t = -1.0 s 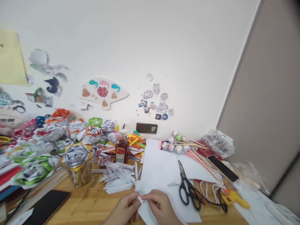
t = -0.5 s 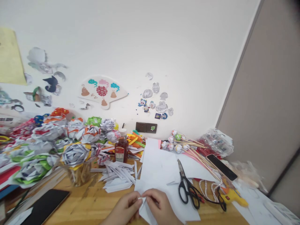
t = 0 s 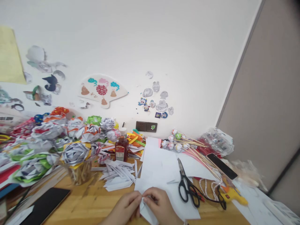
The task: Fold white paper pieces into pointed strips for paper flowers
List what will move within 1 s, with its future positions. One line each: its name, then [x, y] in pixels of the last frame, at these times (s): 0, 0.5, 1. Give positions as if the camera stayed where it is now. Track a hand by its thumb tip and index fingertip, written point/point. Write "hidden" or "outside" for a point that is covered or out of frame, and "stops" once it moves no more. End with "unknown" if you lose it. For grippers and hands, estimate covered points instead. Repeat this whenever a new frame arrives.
right hand: [145, 198]/[142, 199] [146, 197]/[145, 203] [146, 197]/[145, 204]

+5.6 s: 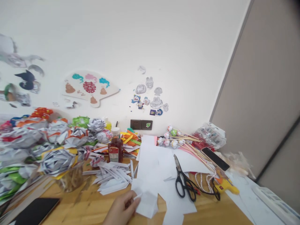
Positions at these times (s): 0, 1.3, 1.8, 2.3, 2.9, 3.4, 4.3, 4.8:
small folded white paper: [147, 204] [146, 183] [146, 185] [146, 187] [147, 186] [146, 187] [145, 190] [146, 191]
left hand: [142, 197]/[138, 209] [140, 176]/[142, 176] [140, 175]/[142, 181] [142, 177]/[143, 183] [142, 178]/[143, 182] [142, 177]/[144, 183] [147, 183]/[143, 187] [146, 183]/[142, 189]

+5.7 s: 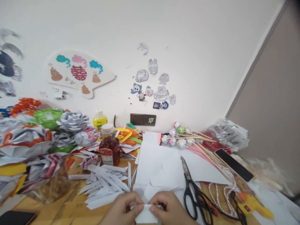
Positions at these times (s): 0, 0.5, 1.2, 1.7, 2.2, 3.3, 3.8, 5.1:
small folded white paper: [146, 214] [146, 215] [146, 215] [146, 216] [147, 218] [146, 206] [147, 209] [147, 217]
left hand: [147, 204]/[142, 212] [147, 205]/[142, 214] [143, 207]/[145, 215] [148, 208]/[147, 216] [149, 209]/[145, 218] [145, 199]/[140, 210] [147, 200]/[141, 211] [143, 208]/[142, 221]
right hand: [151, 208]/[149, 211] [150, 209]/[149, 213] [150, 210]/[150, 215] [151, 211]/[148, 215] [152, 214]/[148, 218] [155, 201]/[154, 190] [155, 204]/[153, 199] [150, 211]/[147, 211]

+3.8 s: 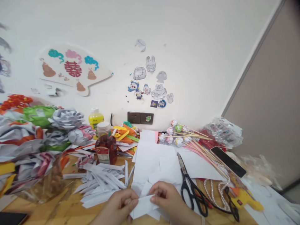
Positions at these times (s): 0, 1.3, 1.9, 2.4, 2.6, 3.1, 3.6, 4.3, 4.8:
small folded white paper: [144, 206] [143, 214] [144, 215] [144, 206] [143, 206] [144, 205] [142, 208] [142, 204] [141, 200]
left hand: [143, 198]/[137, 208] [139, 205]/[138, 218] [143, 206]/[139, 219] [142, 197]/[142, 208] [138, 196]/[143, 195] [137, 194]/[141, 191] [140, 198]/[142, 196] [136, 192]/[141, 181] [137, 188]/[140, 184]
right hand: [152, 201]/[150, 196] [147, 208]/[144, 208] [148, 207]/[143, 211] [151, 195]/[149, 193] [150, 195]/[149, 193] [153, 193]/[151, 190] [148, 204]/[146, 204] [152, 198]/[148, 197] [149, 197]/[150, 188]

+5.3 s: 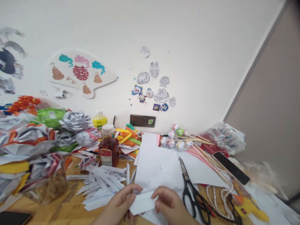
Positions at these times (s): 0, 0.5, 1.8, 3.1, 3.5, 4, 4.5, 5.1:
small folded white paper: [143, 202] [147, 187] [146, 193] stops
left hand: [140, 192]/[142, 192] [141, 201]/[138, 193] [140, 198]/[137, 204] [141, 201]/[139, 204] [141, 201]/[140, 205] unknown
right hand: [155, 203]/[153, 199] [156, 195]/[155, 189] [157, 198]/[157, 199] [158, 198]/[158, 202] [159, 198]/[159, 202] [155, 209]/[149, 204] [161, 197]/[158, 191] [158, 196]/[157, 199]

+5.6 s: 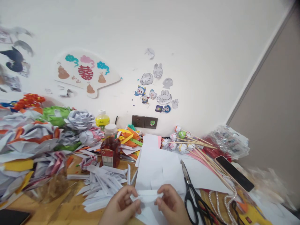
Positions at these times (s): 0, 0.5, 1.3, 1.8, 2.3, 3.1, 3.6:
small folded white paper: [147, 196] [147, 198] [147, 199] [145, 205] [146, 210] [146, 209] [146, 205]
left hand: [142, 199]/[137, 199] [143, 198]/[139, 192] [145, 203]/[141, 199] [145, 211]/[145, 207] [146, 217]/[143, 217] [148, 208]/[142, 215] [145, 203]/[146, 205]
right hand: [159, 198]/[157, 195] [153, 206]/[156, 195] [154, 203]/[155, 197] [153, 210]/[151, 202] [149, 215]/[148, 208] [150, 212]/[151, 205] [154, 204]/[153, 202]

